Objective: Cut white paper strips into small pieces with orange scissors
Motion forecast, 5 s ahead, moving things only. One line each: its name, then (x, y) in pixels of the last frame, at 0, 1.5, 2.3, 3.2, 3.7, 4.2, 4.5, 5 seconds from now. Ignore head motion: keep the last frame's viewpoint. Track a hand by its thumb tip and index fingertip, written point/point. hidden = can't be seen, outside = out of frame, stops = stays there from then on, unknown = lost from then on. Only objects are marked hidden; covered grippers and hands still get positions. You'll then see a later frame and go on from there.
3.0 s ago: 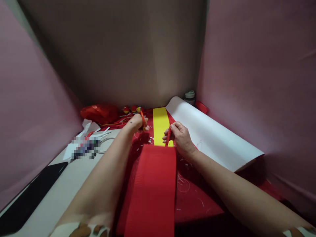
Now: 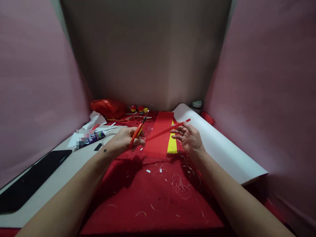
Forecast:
orange and yellow scissors: (140, 127) (117, 120) (116, 120) (120, 121) (147, 130) (154, 137) stops
left hand: (145, 143)/(144, 138) (128, 132)/(125, 128) (130, 130)/(125, 127) (131, 132)/(127, 128) (143, 141)/(141, 136) (148, 149)/(149, 143) (146, 148)/(148, 143) (147, 148)/(147, 146)
right hand: (183, 122)/(181, 124) (190, 123)/(190, 123) (190, 121)/(192, 123) (184, 125)/(190, 125) (179, 127)/(185, 127) (175, 129)/(177, 126) stops

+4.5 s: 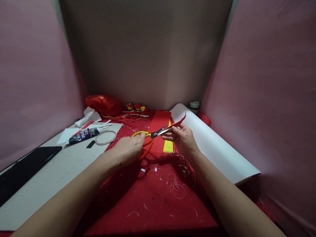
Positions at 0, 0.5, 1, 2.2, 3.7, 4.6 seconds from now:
orange and yellow scissors: (151, 136) (151, 137) (151, 138) (152, 140) (140, 121) (140, 123)
left hand: (142, 146)/(144, 141) (143, 147)/(142, 144) (141, 147)/(142, 146) (141, 151)/(142, 150) (140, 138)/(140, 135) (135, 137)/(135, 134)
right hand: (171, 127)/(175, 125) (171, 128)/(175, 125) (171, 128)/(174, 125) (168, 131)/(169, 129) (173, 128)/(178, 129) (173, 127)/(177, 129)

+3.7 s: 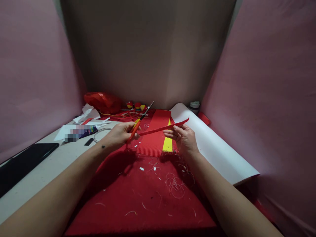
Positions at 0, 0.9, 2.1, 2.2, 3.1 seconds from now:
orange and yellow scissors: (140, 120) (139, 121) (150, 137) stops
left hand: (140, 137)/(139, 134) (134, 135)/(135, 132) (142, 145)/(141, 146) (140, 145)/(140, 147) (140, 146)/(141, 147)
right hand: (173, 127)/(179, 128) (173, 126)/(177, 128) (168, 130)/(170, 129) stops

